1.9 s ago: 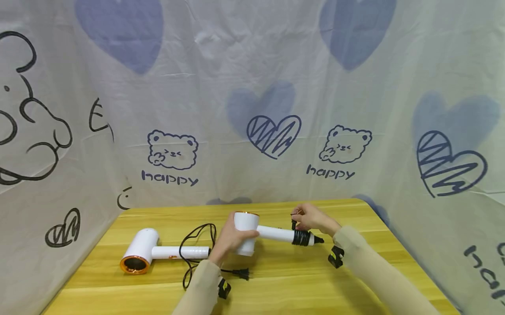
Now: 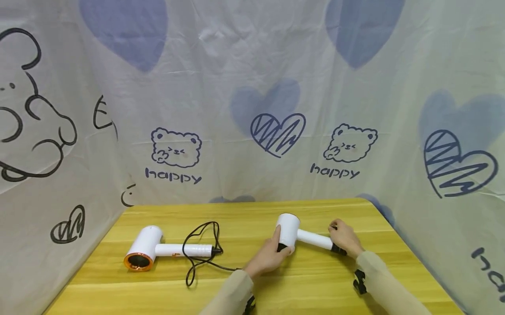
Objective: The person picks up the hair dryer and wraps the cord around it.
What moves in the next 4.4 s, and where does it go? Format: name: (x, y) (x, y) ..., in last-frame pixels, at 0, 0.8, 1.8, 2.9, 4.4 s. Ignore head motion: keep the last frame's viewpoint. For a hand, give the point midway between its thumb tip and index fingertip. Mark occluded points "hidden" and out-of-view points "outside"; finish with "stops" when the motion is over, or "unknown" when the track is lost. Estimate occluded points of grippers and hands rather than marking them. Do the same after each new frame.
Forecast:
white hair dryer with black cord: (305, 237) (313, 233) (312, 233) (319, 235) (319, 235)
left hand: (281, 232) (290, 225) (273, 230) (189, 225) (159, 232)
right hand: (324, 222) (334, 225) (328, 226) (281, 250) (244, 265)

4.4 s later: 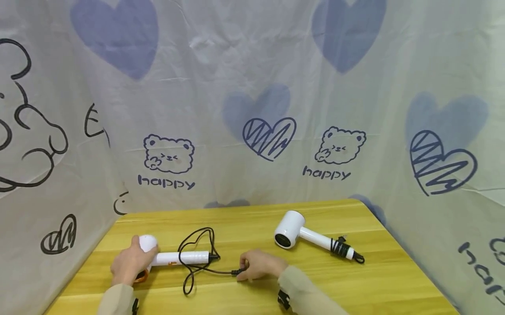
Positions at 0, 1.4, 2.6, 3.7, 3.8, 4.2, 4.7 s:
white hair dryer with orange ring and black cord: (161, 259) (221, 259) (231, 232) (235, 228) (235, 228) (233, 226) (238, 232)
left hand: (153, 239) (203, 240) (211, 219) (216, 216) (215, 216) (215, 216) (220, 217)
right hand: (239, 269) (251, 252) (270, 222) (266, 215) (268, 215) (264, 217) (257, 222)

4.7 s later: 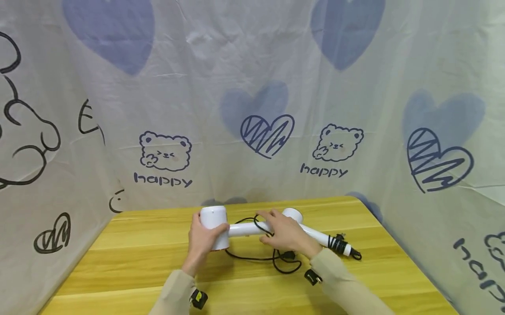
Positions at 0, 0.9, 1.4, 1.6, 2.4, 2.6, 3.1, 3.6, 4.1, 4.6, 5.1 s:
white hair dryer with orange ring and black cord: (237, 230) (234, 224) (231, 225) (230, 225) (230, 235) (231, 235) (232, 230) (229, 223) (228, 222) (229, 231) (230, 229)
right hand: (255, 220) (262, 210) (267, 212) (269, 209) (272, 220) (268, 223) (267, 217) (267, 209) (266, 213) (274, 220) (273, 220)

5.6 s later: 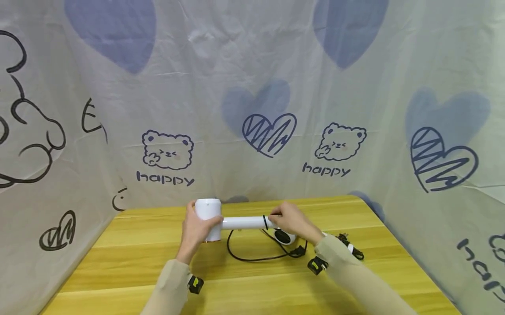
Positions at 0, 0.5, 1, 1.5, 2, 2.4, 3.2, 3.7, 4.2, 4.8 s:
white hair dryer with orange ring and black cord: (230, 223) (224, 211) (228, 214) (229, 222) (231, 225) (228, 213) (227, 210) (230, 223) (235, 230) (233, 213)
left hand: (210, 207) (203, 202) (211, 206) (216, 210) (215, 208) (207, 200) (209, 203) (219, 209) (221, 210) (213, 200)
right hand: (267, 216) (266, 204) (265, 213) (276, 217) (273, 211) (273, 202) (269, 202) (276, 219) (270, 220) (270, 201)

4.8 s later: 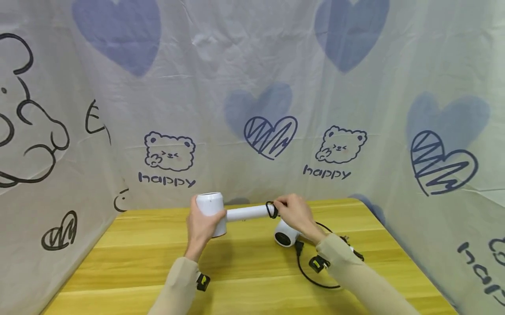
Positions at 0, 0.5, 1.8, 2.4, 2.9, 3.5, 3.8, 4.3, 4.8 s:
white hair dryer with orange ring and black cord: (234, 214) (227, 209) (236, 230) (239, 228) (233, 215) (226, 209) (229, 214) (235, 227) (241, 232)
left hand: (214, 201) (206, 200) (224, 213) (223, 211) (212, 204) (210, 203) (214, 207) (224, 214) (228, 215)
right hand: (271, 203) (270, 207) (272, 222) (271, 219) (264, 205) (272, 211) (279, 212) (280, 210) (275, 212)

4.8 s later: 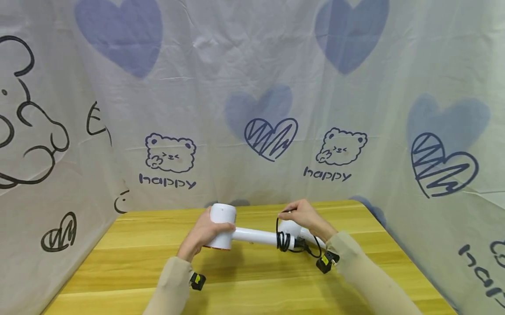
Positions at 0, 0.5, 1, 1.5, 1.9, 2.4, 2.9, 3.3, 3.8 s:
white hair dryer with orange ring and black cord: (241, 234) (241, 232) (237, 224) (235, 223) (234, 224) (229, 222) (229, 218) (237, 225) (242, 234)
left hand: (228, 216) (225, 216) (220, 210) (217, 212) (216, 213) (211, 213) (213, 211) (224, 215) (231, 220)
right hand: (275, 213) (271, 215) (270, 216) (268, 213) (268, 214) (267, 220) (281, 222) (280, 220) (277, 212)

